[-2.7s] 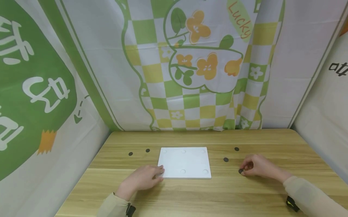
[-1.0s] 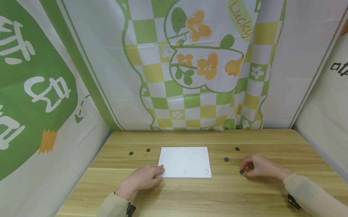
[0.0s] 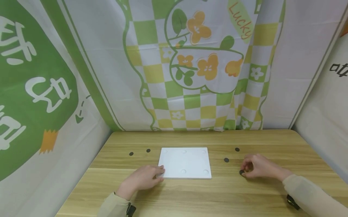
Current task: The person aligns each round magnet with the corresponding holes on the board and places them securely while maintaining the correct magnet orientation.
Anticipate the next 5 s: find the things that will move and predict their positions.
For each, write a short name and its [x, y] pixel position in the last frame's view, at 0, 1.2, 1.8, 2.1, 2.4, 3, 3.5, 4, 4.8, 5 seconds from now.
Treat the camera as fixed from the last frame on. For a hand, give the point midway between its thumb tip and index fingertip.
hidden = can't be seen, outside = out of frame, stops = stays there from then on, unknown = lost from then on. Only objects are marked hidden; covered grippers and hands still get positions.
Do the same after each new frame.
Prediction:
round black magnet: [241, 172] [227, 169] [220, 168] [217, 168] [215, 169] [211, 168] [209, 168] [206, 169] stops
right hand: [236, 171] [222, 167] [215, 166] [213, 167] [210, 167] [207, 166] [204, 167] [202, 167] stops

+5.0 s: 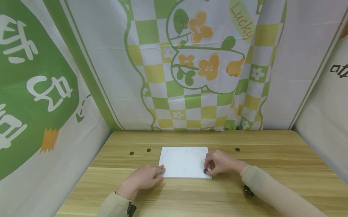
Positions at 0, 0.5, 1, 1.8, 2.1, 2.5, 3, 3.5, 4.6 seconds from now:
right hand: [201, 169] [201, 169] [201, 169] [203, 167] [205, 166] [209, 165] [212, 164] [215, 163] [218, 162]

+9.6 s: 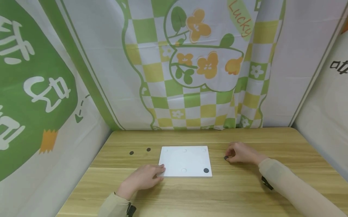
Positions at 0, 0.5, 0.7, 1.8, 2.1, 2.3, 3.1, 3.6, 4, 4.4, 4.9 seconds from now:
round black magnet: [226, 157] [226, 158] [226, 158] [226, 158] [227, 158] [226, 158] [223, 156] [220, 155] [218, 154] [214, 152] [211, 151]
right hand: [220, 157] [221, 157] [221, 157] [221, 157] [221, 157] [221, 157] [218, 156] [215, 155] [213, 153] [210, 151] [206, 150]

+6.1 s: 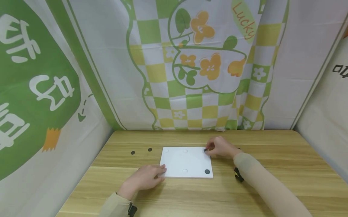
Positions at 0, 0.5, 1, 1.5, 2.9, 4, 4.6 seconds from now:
right hand: [201, 150] [200, 150] [200, 150] [199, 150] [200, 150] [208, 151] [213, 151]

